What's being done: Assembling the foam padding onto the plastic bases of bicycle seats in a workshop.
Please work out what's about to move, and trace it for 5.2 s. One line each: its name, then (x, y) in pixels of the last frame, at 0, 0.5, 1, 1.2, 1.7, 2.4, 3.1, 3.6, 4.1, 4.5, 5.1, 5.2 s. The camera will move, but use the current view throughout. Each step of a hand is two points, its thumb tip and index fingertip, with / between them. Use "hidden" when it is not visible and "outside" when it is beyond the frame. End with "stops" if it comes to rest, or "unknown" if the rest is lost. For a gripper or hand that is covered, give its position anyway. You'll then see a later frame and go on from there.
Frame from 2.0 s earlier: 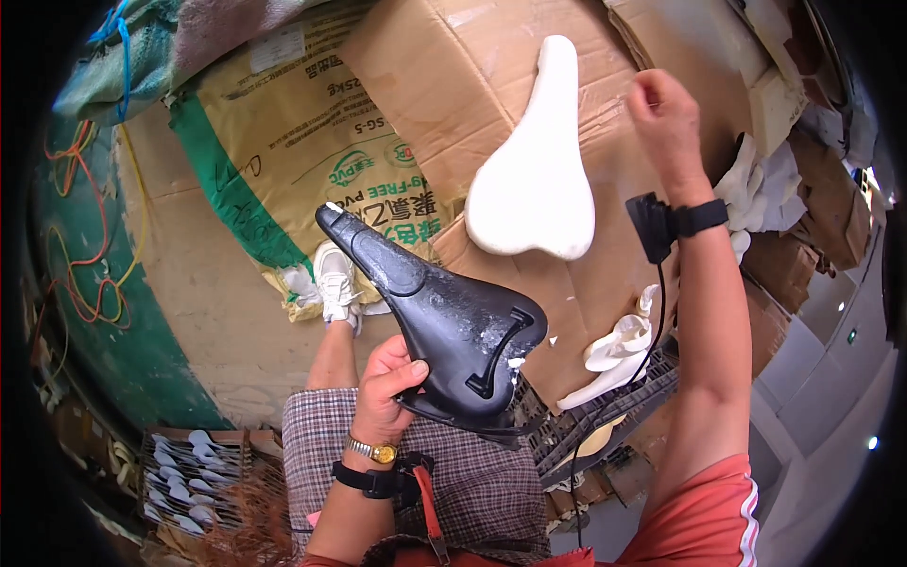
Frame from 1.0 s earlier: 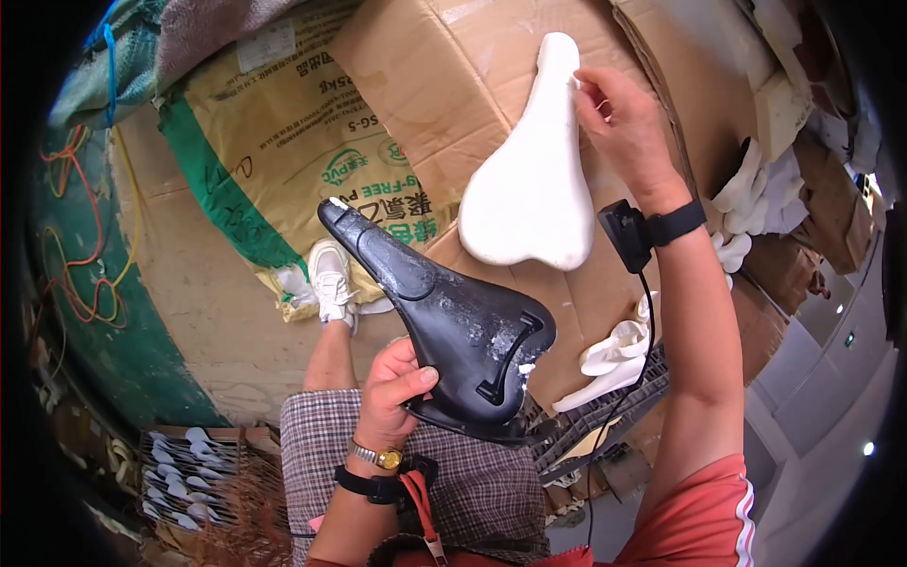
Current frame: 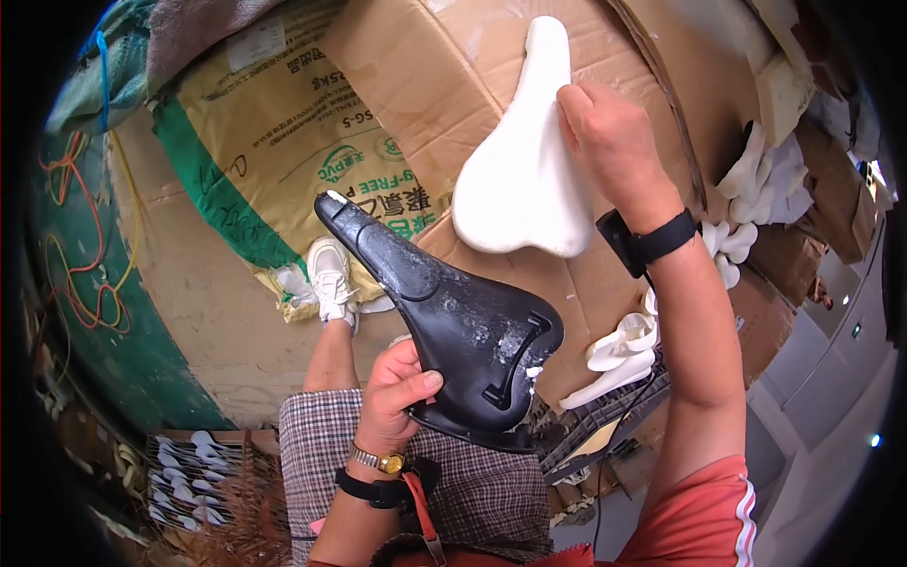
white foam saddle pad: (524, 167) (526, 168) (504, 153) (498, 153) (670, 218) (656, 444) outside hidden hidden hidden hidden hidden
black plastic saddle base: (456, 319) (459, 326) (491, 330) (485, 330) (535, 344) (680, 436) stops
black plastic saddle base: (482, 437) (482, 439) (498, 429) (494, 425) (515, 420) (619, 558) outside hidden hidden hidden hidden hidden
left hand: (438, 375)/(452, 341) (444, 381)/(458, 349) (464, 380)/(472, 353) (461, 377)/(466, 350) (504, 364)/(500, 353) (675, 508)/(674, 468) unknown
right hand: (572, 111)/(575, 107) (634, 130)/(633, 120) (502, 193)/(552, 103) (505, 249)/(516, 165) (682, 301)/(722, 273) (661, 522)/(680, 516) unknown

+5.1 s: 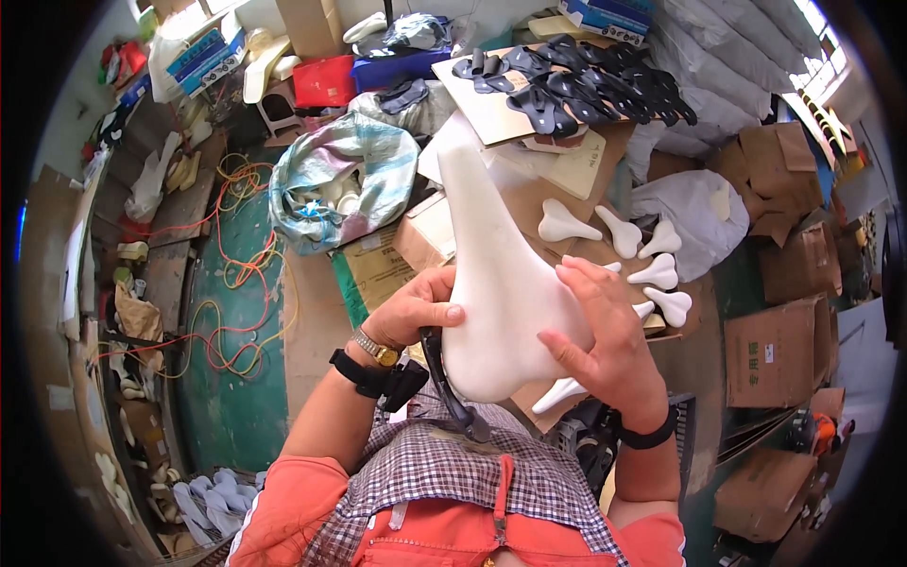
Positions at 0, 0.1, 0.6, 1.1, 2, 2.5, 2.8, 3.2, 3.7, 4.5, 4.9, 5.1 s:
white foam saddle pad: (503, 291) (500, 299) (486, 330) (473, 329) (507, 278) (502, 289) (505, 313) (482, 274) (467, 266) (507, 351) (516, 355) (499, 347)
black plastic saddle base: (453, 400) (450, 410) (427, 407) (424, 411) (431, 374) (416, 364) (422, 380) (413, 354) (445, 380) (448, 410) stops
black plastic saddle base: hidden hidden hidden hidden (464, 300) (465, 295) (459, 313) (466, 299) (470, 326) (478, 352) (485, 343) (474, 334)
left hand: (461, 311)/(492, 284) (466, 330)/(495, 303) (455, 341)/(474, 330) (436, 346)/(451, 340) (444, 301)/(449, 286) (443, 305)/(453, 279) (445, 306)/(460, 284) (433, 306)/(424, 305) (467, 329)/(462, 338) (473, 375)/(457, 377) (476, 362)/(475, 374) (463, 350)/(464, 359)
right hand: (546, 336)/(567, 272) (537, 319)/(554, 259) (495, 275)/(497, 277) (504, 271)/(499, 281) (536, 292)/(504, 273) (530, 289)/(496, 277) (536, 295)/(501, 281) (500, 322)/(498, 292) (501, 315)/(510, 290) (517, 283)/(528, 265) (549, 282)/(542, 277) (526, 289)/(523, 280)

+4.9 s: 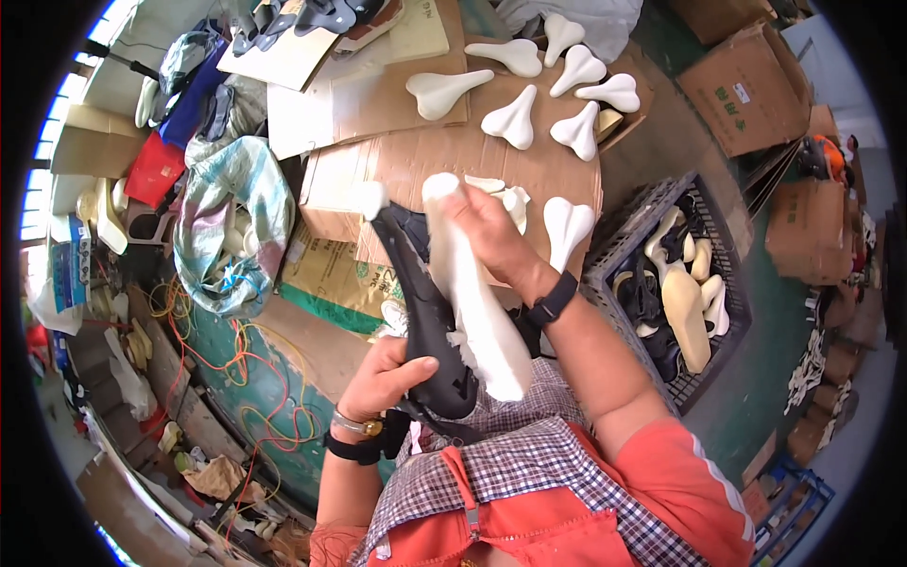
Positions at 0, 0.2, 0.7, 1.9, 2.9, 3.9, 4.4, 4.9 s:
white foam saddle pad: (475, 305) (451, 310) (545, 223) (518, 217) stops
black plastic saddle base: (442, 425) (442, 411) (407, 384) (441, 378) (453, 347) (463, 389) hidden hidden
black plastic saddle base: (428, 326) (413, 318) (357, 307) (396, 301) (418, 286) (466, 315) (465, 319) (462, 323)
left hand: (432, 359)/(443, 365) (414, 346)/(423, 350) (365, 329)/(374, 324) (392, 316)/(403, 312) (411, 296)/(422, 291) (461, 333)/(467, 345) (457, 332)/(463, 345) (459, 342)/(457, 357)
right hand: (449, 199)/(439, 194) (428, 229)/(421, 215) (587, 182)/(586, 184) (432, 316)/(437, 298) (472, 271)/(469, 245) (434, 209)/(451, 224) (451, 219)/(460, 233) (465, 226)/(466, 236)

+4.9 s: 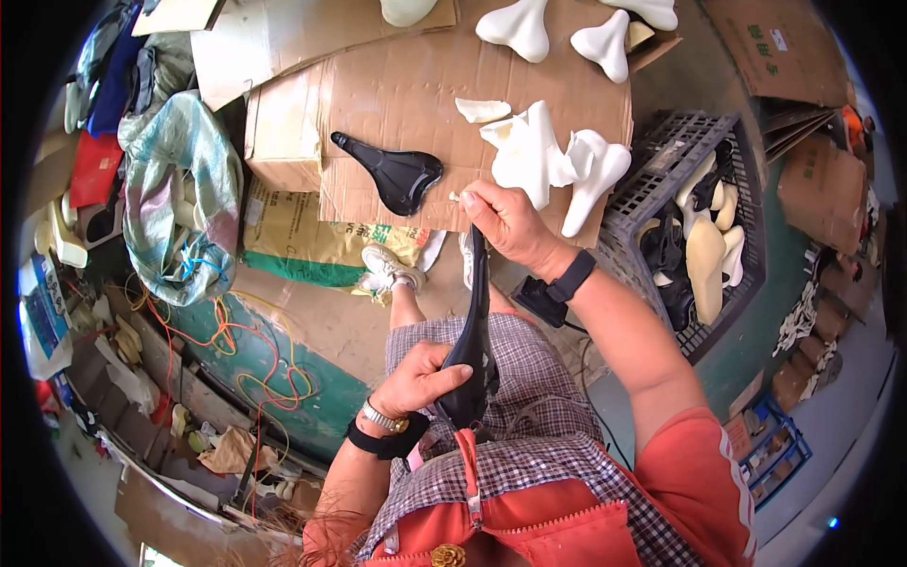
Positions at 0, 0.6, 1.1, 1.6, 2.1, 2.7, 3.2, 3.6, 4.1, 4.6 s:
black plastic saddle base: (472, 347) (482, 343) (489, 334) (502, 338) (502, 346) (508, 347) (507, 343) (522, 358) (518, 365) (530, 370)
left hand: (468, 369)/(466, 384) (469, 369)/(470, 382) (477, 359)/(479, 372) (486, 373)/(478, 387) (481, 385)/(470, 399) (480, 391)/(470, 402) (467, 386)/(475, 374) (498, 377)/(500, 372) (509, 372)/(514, 369) (514, 379)/(497, 386)
right hand: (467, 197)/(467, 208) (480, 216)/(473, 205) (483, 185)/(485, 199) (507, 186)/(494, 201) (513, 234)/(498, 224) (517, 232)/(502, 229) (511, 254)/(499, 252) (525, 270)/(534, 263) (530, 295)/(522, 292) (508, 304)/(504, 300)

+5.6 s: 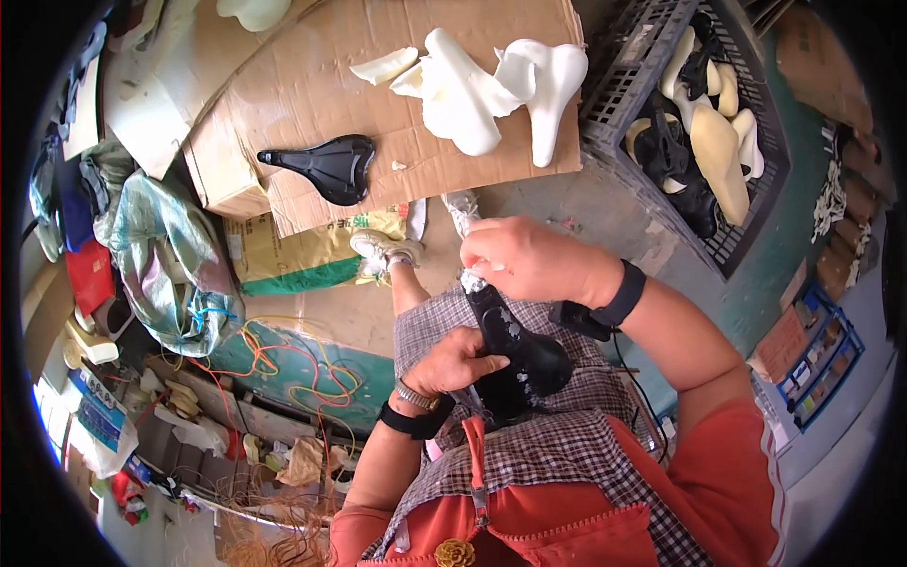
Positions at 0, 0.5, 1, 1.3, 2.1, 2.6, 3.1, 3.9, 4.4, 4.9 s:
white foam saddle pad: (462, 95) (462, 95) (462, 95) (462, 95) (462, 95) (483, 115) (439, 96) (441, 109) (425, 112) (454, 82)
black plastic saddle base: hidden hidden hidden (474, 397) (412, 319) (412, 314) (407, 307) (393, 314) (356, 267) (328, 227)
black plastic saddle base: (516, 352) (513, 358) (513, 343) (485, 329) (402, 252) (401, 250) (393, 245) (377, 257) (349, 210) (324, 151)
white foam saddle pad: (547, 88) (547, 88) (547, 88) (547, 88) (548, 87) (546, 77) (536, 67) (536, 67) (536, 67) (520, 19)
torn white foam piece: (408, 82) (408, 82) (408, 82) (408, 82) (408, 82) (408, 82) (408, 82) (408, 82) (386, 90) (445, 53)
left hand: (509, 365)/(504, 363) (501, 361)/(495, 361) (503, 358)/(509, 354) (469, 336)/(470, 336) (371, 263)/(374, 265) (373, 263)/(376, 264) (368, 254)/(371, 257) (357, 270)/(358, 271) (326, 221)/(329, 223) (295, 183)/(296, 180)
right hand: (479, 270)/(479, 262) (513, 312)/(519, 308) (486, 262)/(479, 254) (549, 150)/(543, 151) (569, 89)/(582, 84) (530, 112)/(562, 81) (473, 122)/(492, 61) (453, 99)/(441, 63) (416, 100)/(397, 59) (511, 49)/(516, 32)

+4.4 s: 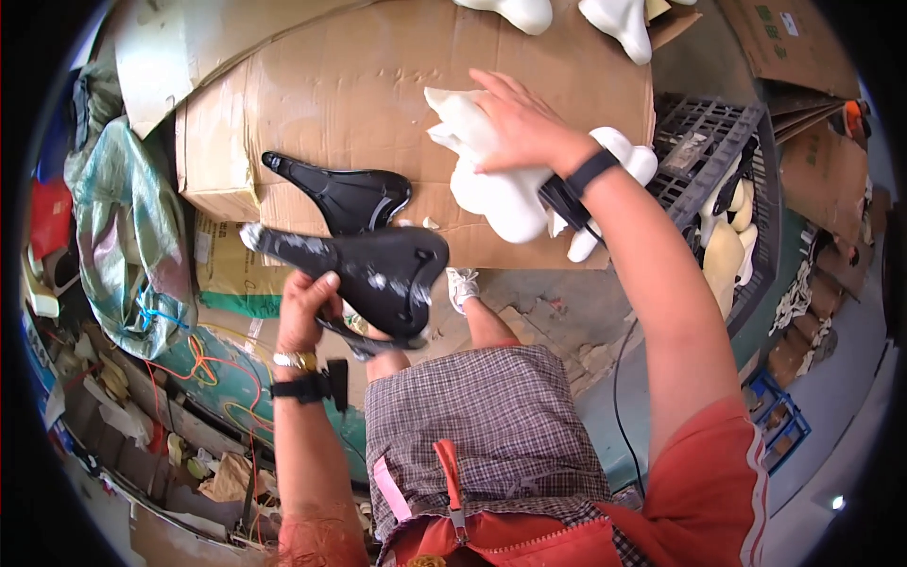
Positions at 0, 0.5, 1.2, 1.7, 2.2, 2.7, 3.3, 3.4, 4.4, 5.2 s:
white foam saddle pad: (499, 181) (587, 173) (580, 234) (600, 272) (611, 310) (564, 265) (448, 275) (444, 273) (537, 430) (669, 517)
black plastic saddle base: (361, 340) (325, 274) hidden hidden hidden hidden hidden hidden hidden hidden
black plastic saddle base: (366, 269) (342, 180) (348, 164) stops
white foam saddle pad: (621, 163) (622, 109) (596, 172) (614, 198) (618, 209) (565, 173) (483, 190) (481, 191) (573, 301) (692, 467)
torn white foam piece: (453, 135) (546, 120) (546, 199) (578, 226) (564, 220) (551, 214) (449, 234) (446, 235) (562, 375) (678, 488)
narrow white foam scrap: (445, 99) (445, 99) (445, 99) (448, 105) (543, 187) hidden hidden hidden hidden hidden
left hand: (333, 275)/(335, 277) (297, 208)/(296, 204) (316, 93)/(299, 90) (411, 120)/(402, 109) (490, 162)/(503, 158) (526, 239)/(522, 225) (490, 212)/(493, 204) (498, 225)/(497, 214) (526, 377)/(531, 356) (699, 488)/(702, 480)
right hand: (478, 158)/(474, 101) (618, 145)/(617, 122) (593, 234)/(594, 217) (611, 268)/(607, 247) (620, 296)/(598, 277) (592, 246)/(567, 229) (495, 264)/(481, 247) (492, 264)/(481, 245) (578, 405)/(565, 372) (662, 512)/(665, 495)

